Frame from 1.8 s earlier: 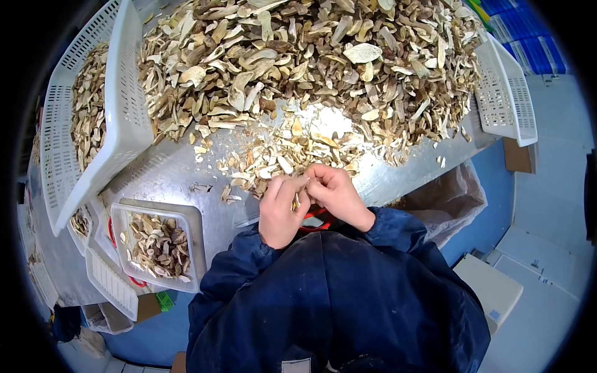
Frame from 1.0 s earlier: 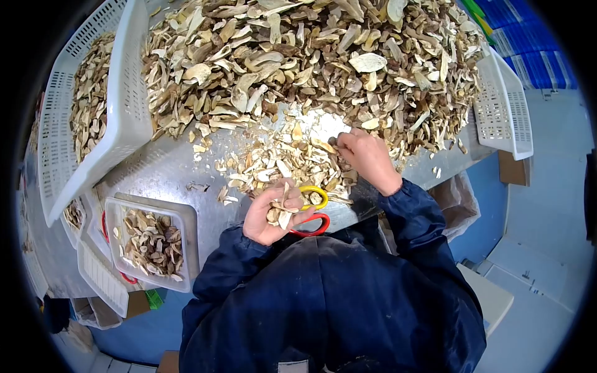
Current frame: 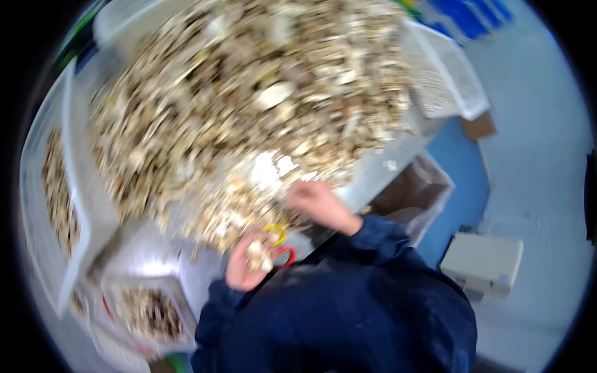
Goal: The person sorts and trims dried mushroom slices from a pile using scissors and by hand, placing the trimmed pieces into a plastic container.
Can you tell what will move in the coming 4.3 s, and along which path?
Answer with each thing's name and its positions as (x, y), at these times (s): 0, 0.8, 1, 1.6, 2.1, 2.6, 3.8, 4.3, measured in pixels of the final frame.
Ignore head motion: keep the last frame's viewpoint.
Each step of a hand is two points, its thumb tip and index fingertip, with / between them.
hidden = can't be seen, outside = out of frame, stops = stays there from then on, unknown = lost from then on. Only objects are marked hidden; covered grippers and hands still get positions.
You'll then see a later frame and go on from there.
handful of dried mushroom slices: (259, 255) (259, 243) (266, 244) (292, 263) (279, 252) (215, 269) (150, 323) hidden
small pale mushroom slice: hidden hidden hidden (291, 171) (289, 192) (281, 187) (279, 188) (285, 199)
left hand: (251, 233)/(261, 224) (242, 223)/(258, 220) (249, 221)/(257, 220) (292, 239)/(306, 251) (274, 227)/(289, 232) (193, 252)/(202, 253) (144, 326)/(140, 320) (211, 241)/(209, 237)
right hand: (290, 199)/(289, 199) (286, 235)/(289, 242) (300, 210)/(301, 218) (308, 176)/(303, 168) (299, 192)/(295, 202) (293, 189)/(287, 191) (291, 186)/(286, 185) (295, 196)/(288, 198)

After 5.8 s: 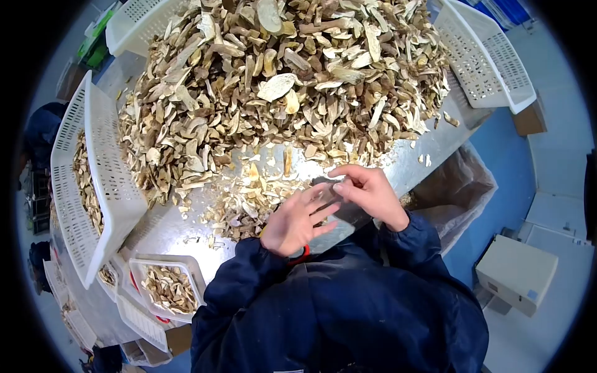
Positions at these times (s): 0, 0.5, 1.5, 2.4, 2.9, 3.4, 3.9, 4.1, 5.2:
scissors with red and yellow handles: (297, 256) (297, 256) (297, 256) (254, 257) (265, 246) (266, 250) (266, 259) (268, 254) (270, 259)
slender white mushroom slice: hidden hidden (299, 197) (204, 238) (192, 222) (210, 216) (214, 217) stops
left hand: (305, 191)/(328, 187) (289, 212)/(303, 208) (302, 209)/(306, 197) (199, 241)/(197, 240) (192, 237)/(190, 219) (210, 232)/(205, 215) (213, 231)/(208, 214) stops
right hand: (339, 185)/(333, 178) (335, 165)/(326, 156) (314, 199)/(313, 195) (274, 252)/(255, 243) (276, 272)/(261, 233) (268, 259)/(261, 230) (272, 262)/(261, 236) (270, 259)/(261, 233) (274, 260)/(265, 240)

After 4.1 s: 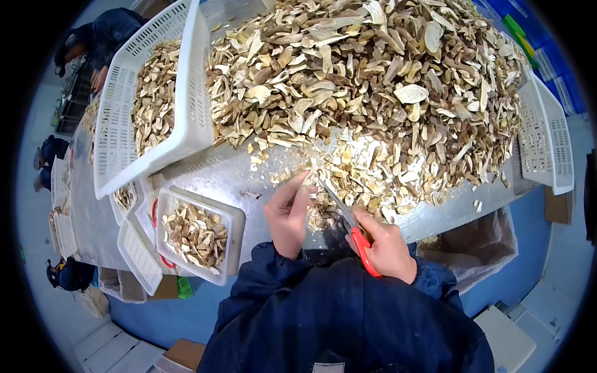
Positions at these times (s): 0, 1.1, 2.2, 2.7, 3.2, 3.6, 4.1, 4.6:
scissors with red and yellow handles: (356, 233) (354, 239) (357, 237) (361, 232) (366, 234) (360, 235) (353, 240) (408, 232)
slender white mushroom slice: (312, 177) (312, 179) (319, 179) (320, 182) (315, 192) (320, 194) (265, 206) hidden
left hand: (303, 191)/(306, 174) (303, 193)/(306, 176) (310, 192)/(314, 175) (314, 194)/(316, 178) (305, 201)/(313, 188) (313, 203)/(319, 186) (259, 216)/(269, 204) (196, 231)/(189, 219)
right hand: (349, 239)/(351, 212) (352, 242)/(351, 220) (352, 241)/(352, 216) (352, 244)/(351, 219) (360, 242)/(355, 219) (361, 246)/(356, 224) (357, 249)/(353, 225) (386, 235)/(393, 214)

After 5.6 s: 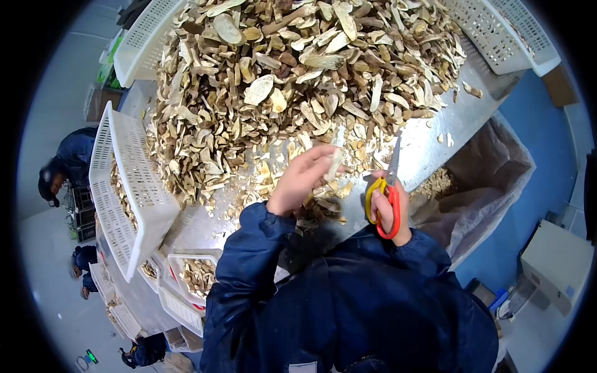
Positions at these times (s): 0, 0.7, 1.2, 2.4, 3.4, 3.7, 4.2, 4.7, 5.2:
scissors with red and yellow handles: (388, 191) (352, 228) (348, 233) (377, 205) (349, 216) (338, 229) (329, 226) (359, 195) (380, 204)
long cream mushroom slice: (334, 164) (313, 191) (307, 211) (257, 189) hidden hidden hidden hidden hidden
curved white mushroom slice: hidden hidden hidden (261, 167) (286, 183) (288, 202) (244, 238) hidden hidden
left hand: (330, 161)/(335, 151) (316, 200)/(319, 196) (309, 215)/(317, 207) (254, 163)/(261, 153) (285, 184)/(285, 179) (285, 202)/(288, 201) (241, 239)/(245, 235) (184, 266)/(176, 259) (283, 169)/(293, 159)
right hand: (374, 191)/(373, 175) (338, 241)/(347, 204) (337, 248)/(342, 212) (360, 216)/(369, 193) (338, 232)/(346, 194) (326, 246)/(331, 205) (319, 244)/(318, 215) (346, 204)/(345, 180) (363, 212)/(367, 188)

